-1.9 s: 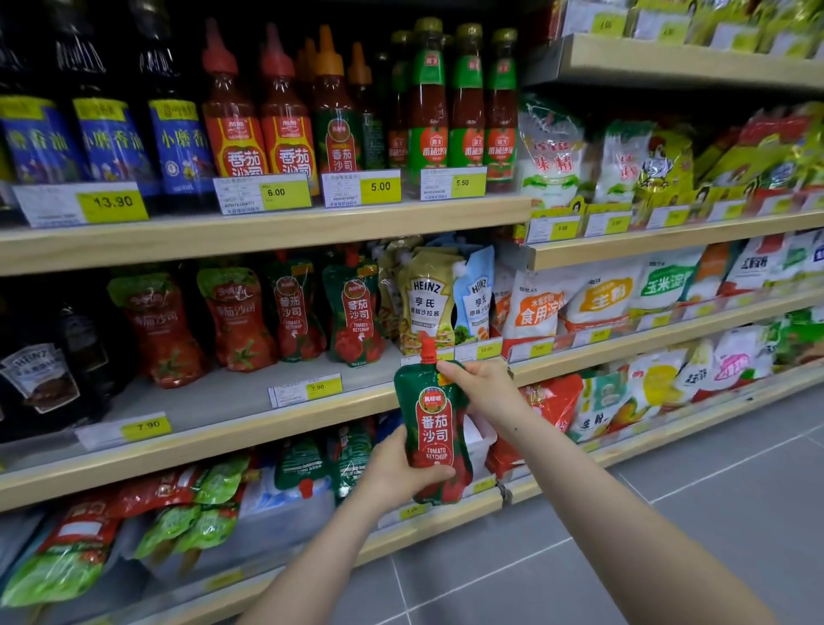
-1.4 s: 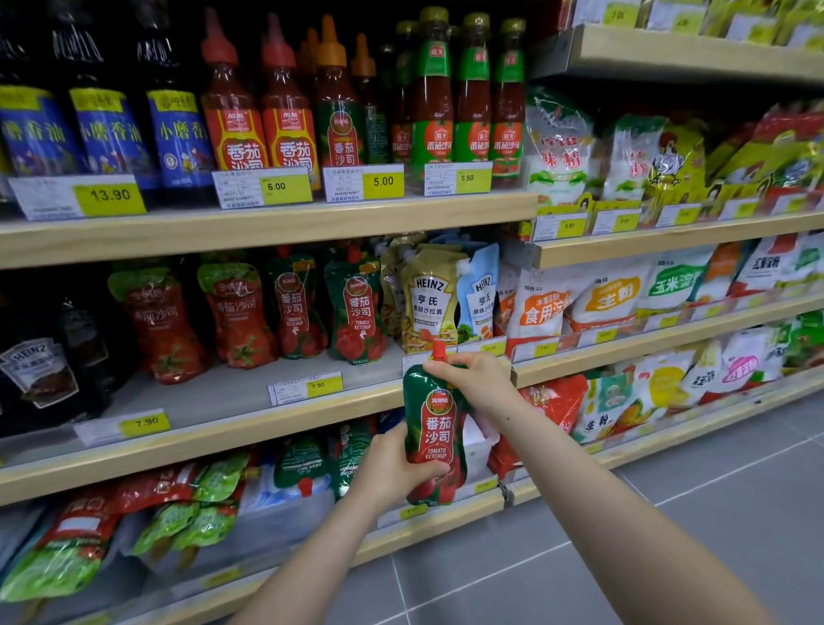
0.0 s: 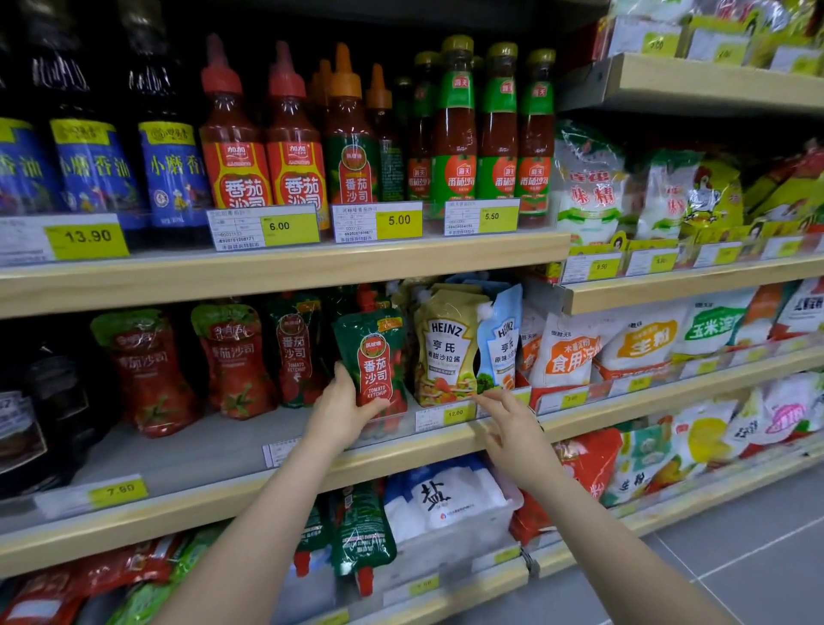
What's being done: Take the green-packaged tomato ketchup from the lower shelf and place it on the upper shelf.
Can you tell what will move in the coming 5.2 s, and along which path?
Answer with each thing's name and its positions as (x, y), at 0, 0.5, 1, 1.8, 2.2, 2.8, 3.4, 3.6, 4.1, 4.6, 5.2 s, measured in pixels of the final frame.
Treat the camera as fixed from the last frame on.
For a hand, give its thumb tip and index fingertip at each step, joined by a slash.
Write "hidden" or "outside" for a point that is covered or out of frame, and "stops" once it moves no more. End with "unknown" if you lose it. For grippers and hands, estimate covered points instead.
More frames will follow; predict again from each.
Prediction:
green ketchup pouch: (360, 528) (360, 528) (360, 528) (360, 528) (360, 528) (360, 528) (349, 542) (340, 544) (333, 537) (343, 506) (321, 468)
left hand: (389, 399)/(344, 361) (358, 417)/(334, 398) (243, 486)/(247, 447) (243, 503)/(243, 446) (310, 592)/(323, 526) (304, 604)/(320, 532) (351, 598)/(348, 535) (340, 602)/(340, 546) (331, 598)/(332, 541) (332, 580)/(324, 534) (257, 528)/(257, 464)
right hand: (485, 426)/(472, 392) (477, 425)/(472, 389) (371, 479)/(352, 433) (329, 506)/(323, 439) (354, 612)/(357, 536) (377, 572)/(369, 543) (335, 475)/(341, 468) (340, 485)/(335, 483) (351, 468)/(344, 482) (297, 542)/(343, 497) (274, 489)/(332, 446)

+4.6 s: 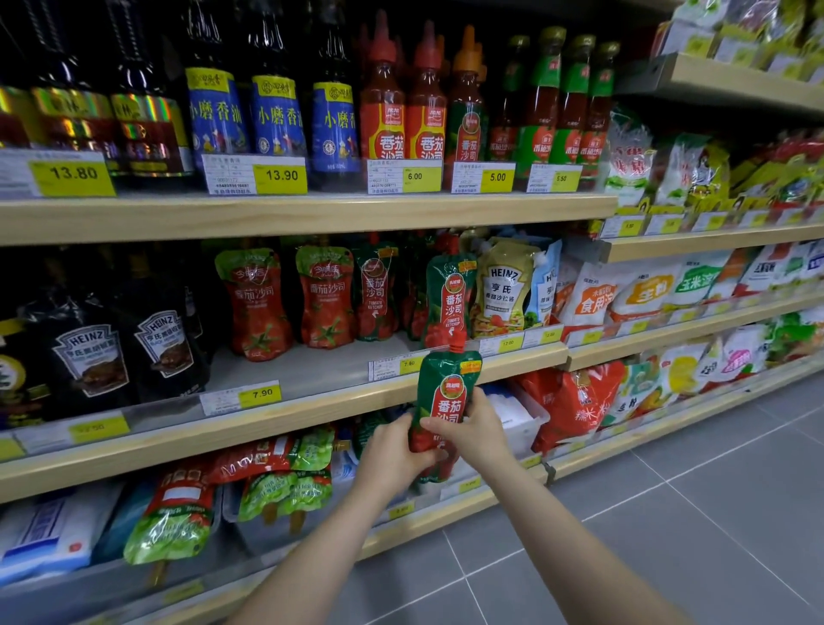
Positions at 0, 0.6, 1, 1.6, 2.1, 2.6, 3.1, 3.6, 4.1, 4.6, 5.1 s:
green ketchup pouch: (444, 402) (437, 369) (401, 304) (387, 303) (382, 296) stops
green ketchup pouch: (368, 430) (368, 430) (368, 430) (368, 430) (368, 430) (368, 430) (368, 430) (389, 442) (402, 443) (426, 467) (426, 420)
left hand: (444, 451)/(428, 424) (394, 411)/(377, 371) (314, 391)/(292, 385) (318, 390)/(291, 385) (318, 390)/(291, 386) (314, 393)/(302, 367) (310, 397)/(302, 363) (310, 398)/(300, 365) (413, 455)/(402, 415) (446, 472)/(444, 449) (445, 453)/(425, 423)
right hand: (421, 423)/(445, 395) (406, 383)/(442, 354) (371, 318)/(405, 289) (369, 326)/(406, 303) (375, 320)/(402, 301) (378, 377)/(393, 345) (382, 452)/(393, 445) (410, 466)/(403, 460) (409, 384)/(420, 403) (423, 402)/(429, 405) (447, 375)/(440, 379)

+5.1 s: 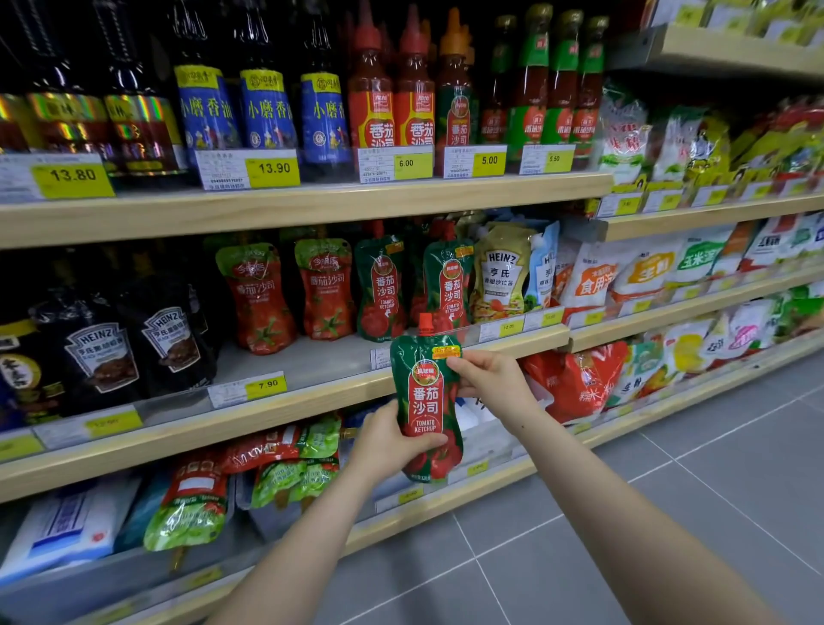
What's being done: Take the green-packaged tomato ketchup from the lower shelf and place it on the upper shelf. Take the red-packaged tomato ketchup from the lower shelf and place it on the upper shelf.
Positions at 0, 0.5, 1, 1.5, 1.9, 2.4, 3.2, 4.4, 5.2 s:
green ketchup pouch: (427, 403) (422, 341) (403, 291) (397, 292) stops
red ketchup pouch with light green top: (273, 446) (273, 446) (273, 446) (273, 446) (273, 446) (273, 446) (273, 446) (285, 469) (310, 464)
left hand: (448, 435)/(427, 407) (440, 377)/(422, 353) (413, 322)/(392, 298) (411, 330)/(391, 310) (364, 344)/(353, 334) (235, 393)/(237, 371) (254, 415)/(259, 376) (286, 497)/(281, 442) (303, 513)/(314, 465)
right hand: (446, 358)/(439, 363) (477, 355)/(478, 337) (481, 345)/(479, 313) (482, 351)/(479, 315) (476, 340)/(473, 311) (323, 387)/(314, 347) (315, 402)/(308, 355) (320, 468)/(324, 466) (307, 382)/(324, 401)

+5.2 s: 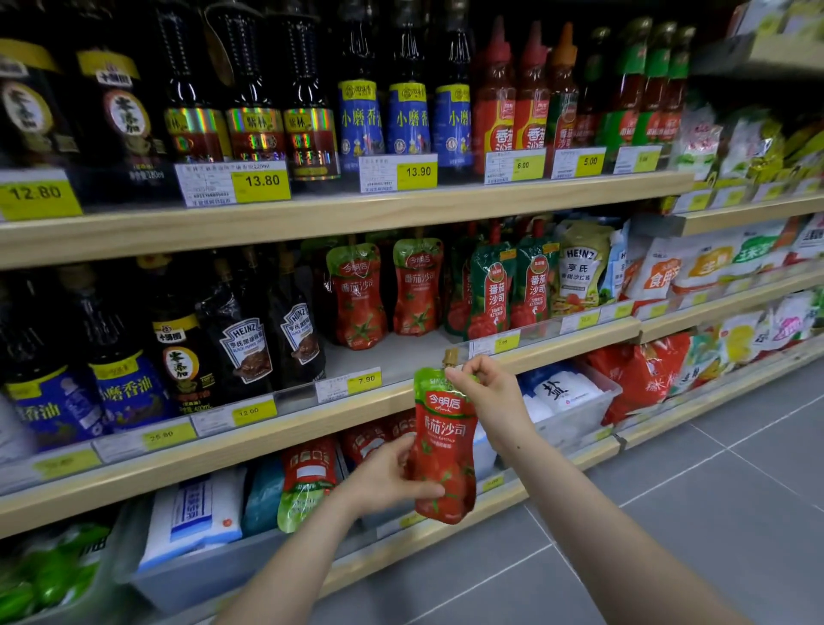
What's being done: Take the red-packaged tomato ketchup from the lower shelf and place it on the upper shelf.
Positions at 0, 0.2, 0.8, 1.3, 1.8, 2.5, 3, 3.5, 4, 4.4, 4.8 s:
red ketchup pouch with light green top: (444, 445) (449, 442) (452, 409) (463, 314) (429, 300) (419, 292) stops
left hand: (447, 489)/(440, 447) (450, 487)/(441, 448) (445, 445)/(430, 420) (373, 389)/(360, 362) (369, 388)/(358, 363) (370, 387)/(358, 364) (368, 388)/(358, 364) (369, 388)/(358, 365) (366, 414)/(356, 377) (410, 513)/(424, 455) (390, 521)/(402, 471)
right hand: (444, 368)/(464, 384) (455, 371)/(460, 382) (427, 429)/(449, 402) (435, 332)/(465, 301) (412, 313)/(441, 297) (433, 328)/(445, 312) (406, 324)/(444, 301) (406, 320)/(448, 302) (426, 394)/(425, 350) (445, 385)/(426, 344) (446, 386)/(427, 344)

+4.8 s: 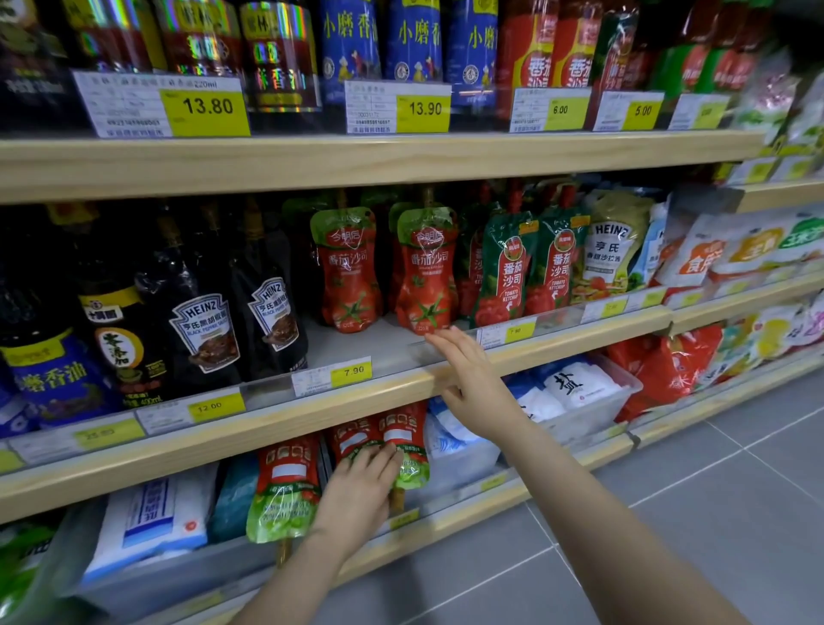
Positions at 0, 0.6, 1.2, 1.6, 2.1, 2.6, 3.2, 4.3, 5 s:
red ketchup pouch with light green top: (404, 443) (398, 425) (437, 425) (449, 406) (447, 410) (463, 414) (475, 367) (446, 286) (446, 285)
left hand: (377, 530)/(393, 473) (408, 447)/(416, 426) (428, 348)/(418, 377) (454, 453)/(449, 424) (456, 447)/(448, 428) (466, 447)/(456, 427) (474, 438)/(459, 406) (375, 399)/(351, 353) (336, 410)/(314, 360)
right hand: (448, 381)/(428, 331) (486, 376)/(458, 326) (452, 368)/(436, 367) (465, 331)/(452, 349) (460, 332)/(461, 344) (455, 337)/(471, 329) (444, 368)/(478, 328) (430, 302)/(466, 270) (423, 348)/(451, 303)

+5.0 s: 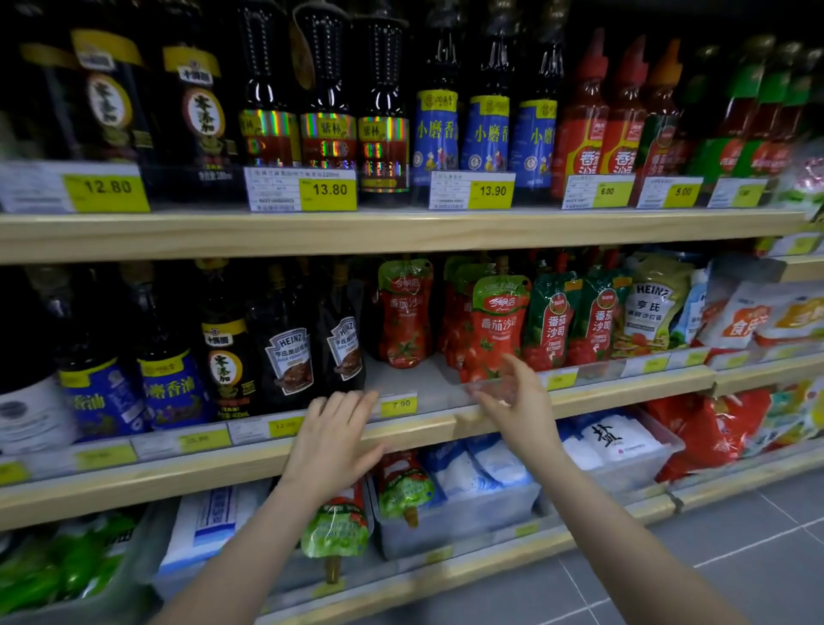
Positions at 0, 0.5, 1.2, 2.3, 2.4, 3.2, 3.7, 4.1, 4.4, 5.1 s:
red ketchup pouch with light green top: (402, 481) (402, 481) (409, 491) (453, 510) (456, 510) (450, 437) (450, 453) (446, 461) (448, 462) (485, 459)
left hand: (390, 439)/(372, 392) (335, 462)/(323, 404) (349, 471)/(324, 404) (460, 529)/(454, 499) (459, 528)/(454, 500) (478, 459)/(461, 445) (477, 476)/(459, 460) (473, 484)/(452, 466) (475, 491)/(453, 470) (485, 527)/(476, 477)
right hand: (471, 389)/(498, 350) (409, 517)/(415, 499) (443, 518)/(441, 513) (469, 431)/(463, 432) (472, 428)/(468, 432) (491, 468)/(511, 482) (485, 502)/(486, 521) (482, 507)/(484, 528) (485, 508)/(481, 530) (454, 472)/(485, 442)

